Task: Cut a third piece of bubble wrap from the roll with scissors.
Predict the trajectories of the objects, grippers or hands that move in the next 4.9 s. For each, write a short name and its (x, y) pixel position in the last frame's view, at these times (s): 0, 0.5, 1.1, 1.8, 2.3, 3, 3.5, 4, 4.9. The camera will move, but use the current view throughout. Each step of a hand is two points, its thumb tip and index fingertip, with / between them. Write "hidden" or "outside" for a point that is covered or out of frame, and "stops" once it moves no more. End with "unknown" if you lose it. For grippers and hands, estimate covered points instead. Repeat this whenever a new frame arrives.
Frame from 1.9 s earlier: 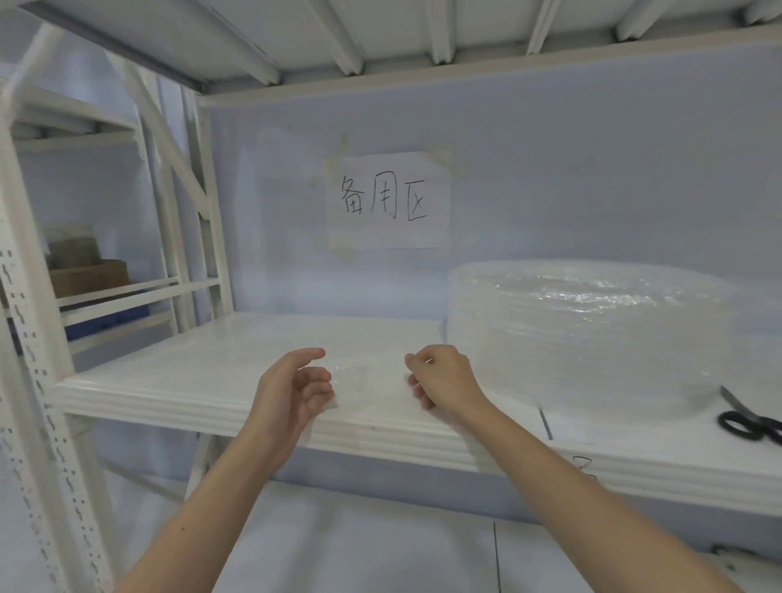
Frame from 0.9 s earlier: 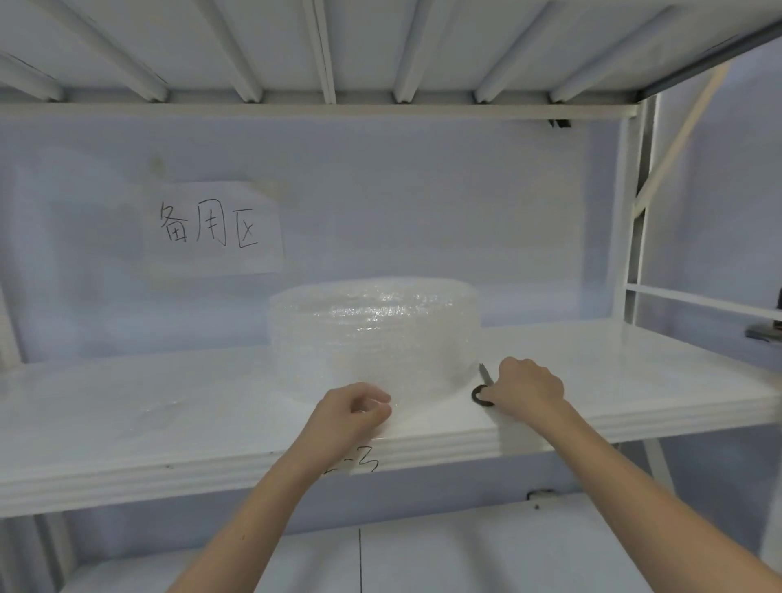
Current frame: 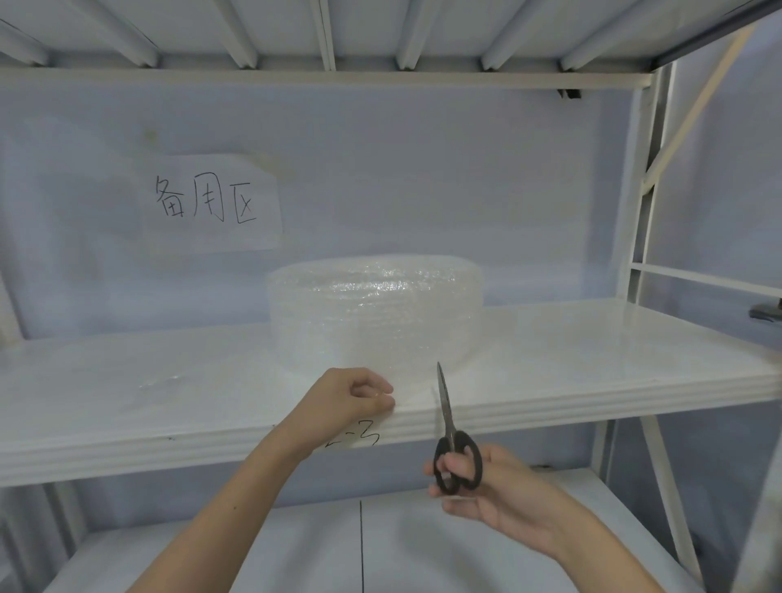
black-handled scissors: (451, 438) (434, 461) (420, 423) (419, 421) (420, 423) (415, 416) (408, 417) (412, 415) (408, 408)
left hand: (393, 399)/(393, 393) (390, 386)/(390, 394) (394, 388)/(392, 401) (396, 394)/(392, 404) (393, 391)/(388, 404) (400, 400)/(398, 409) (387, 354)/(392, 385) (390, 371)/(388, 395) (392, 362)/(389, 395)
right hand: (434, 467)/(428, 478) (434, 462)/(436, 509) (418, 426)/(419, 462) (418, 425)/(425, 463) (422, 426)/(424, 470) (411, 421)/(419, 456) (399, 423)/(414, 457) (409, 421)/(416, 457) (401, 413)/(408, 448)

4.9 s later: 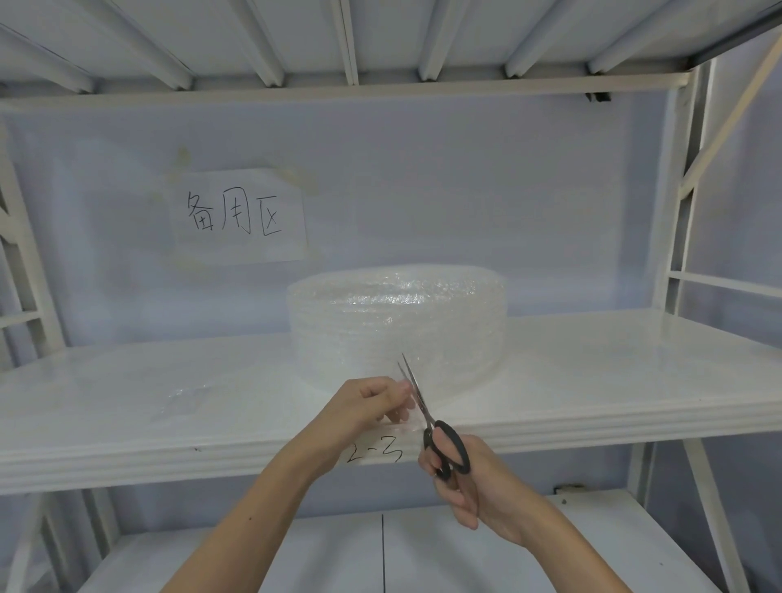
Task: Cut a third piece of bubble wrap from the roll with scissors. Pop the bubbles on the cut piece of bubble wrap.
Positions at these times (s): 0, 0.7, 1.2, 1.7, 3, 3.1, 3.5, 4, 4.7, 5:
black-handled scissors: (433, 425) (430, 424) (419, 414) (420, 402) (535, 326) (534, 344) (509, 377) stops
cut piece of bubble wrap: hidden hidden hidden (392, 394) (394, 399) (395, 396) (386, 394) (330, 368) (276, 403) (267, 410)
left hand: (416, 378)/(412, 412) (402, 375)/(407, 399) (404, 381)/(408, 404) (411, 393)/(412, 413) (409, 392)/(417, 398) (405, 392)/(416, 392) (395, 381)/(381, 381) (342, 362)/(332, 370) (275, 381)/(278, 369) (267, 384)/(275, 372)
right hand: (425, 431)/(432, 467) (422, 434)/(432, 467) (403, 425)/(418, 457) (407, 407)/(419, 447) (507, 331)/(504, 352) (514, 347)/(518, 383) (514, 368)/(526, 378) (379, 358)/(388, 388) (282, 401)/(282, 407) (275, 404)/(272, 403)

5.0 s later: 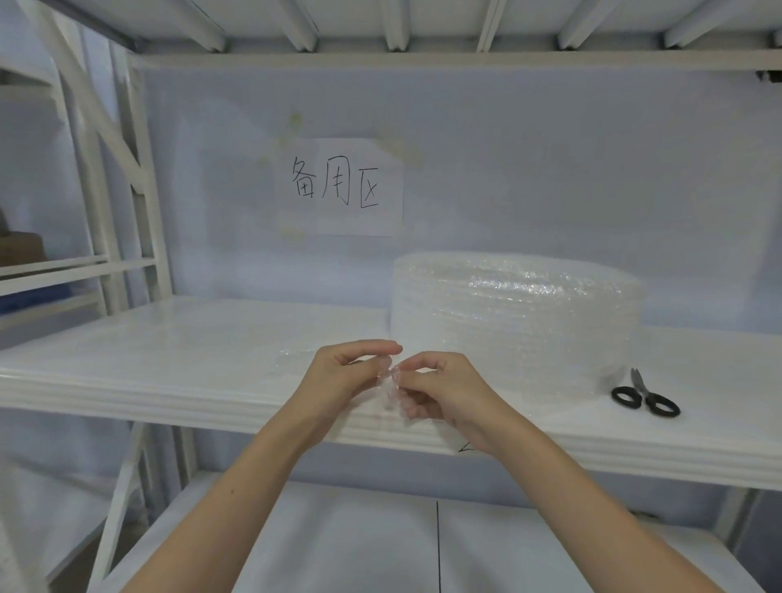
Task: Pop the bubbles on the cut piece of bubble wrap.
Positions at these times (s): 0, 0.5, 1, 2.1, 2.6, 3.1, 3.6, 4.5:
cut piece of bubble wrap: (390, 385) (383, 394) (389, 388) (397, 370) (366, 350) (365, 359) (368, 353) (360, 351)
left hand: (388, 359)/(402, 349) (391, 358)/(405, 348) (394, 364)/(405, 354) (393, 357)/(397, 370) (360, 354)/(352, 359) (366, 360)/(359, 367) (369, 363)/(361, 368) (359, 359)/(356, 356)
right hand: (396, 380)/(394, 379) (392, 379)/(393, 383) (394, 374)/(395, 379) (403, 349)/(400, 358) (379, 331)/(371, 330) (367, 348)/(365, 342) (376, 343)/(375, 340) (366, 334)/(364, 333)

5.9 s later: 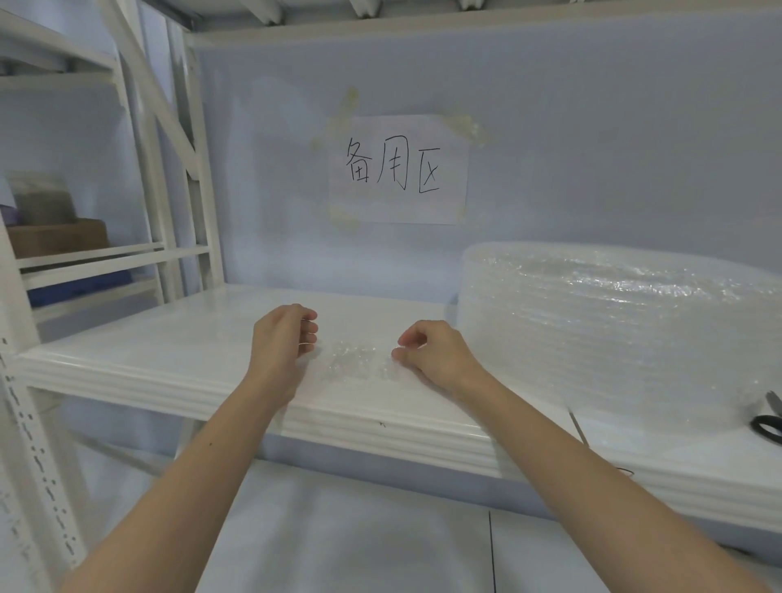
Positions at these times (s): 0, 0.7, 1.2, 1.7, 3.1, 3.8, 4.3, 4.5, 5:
left hand: (302, 317)/(315, 316) (304, 318)/(320, 319) (306, 320)/(321, 321) (304, 318)/(321, 326) (333, 331)/(346, 346) (328, 326)/(343, 334) (319, 323)/(336, 330) (319, 324)/(335, 330) (323, 325)/(341, 337)
right hand: (394, 350)/(401, 345) (394, 346)/(396, 343) (392, 351)/(389, 347) (404, 337)/(394, 335) (396, 354)/(389, 365) (395, 356)/(384, 366) (400, 353)/(392, 367) (401, 351)/(394, 366) (399, 357)/(391, 372)

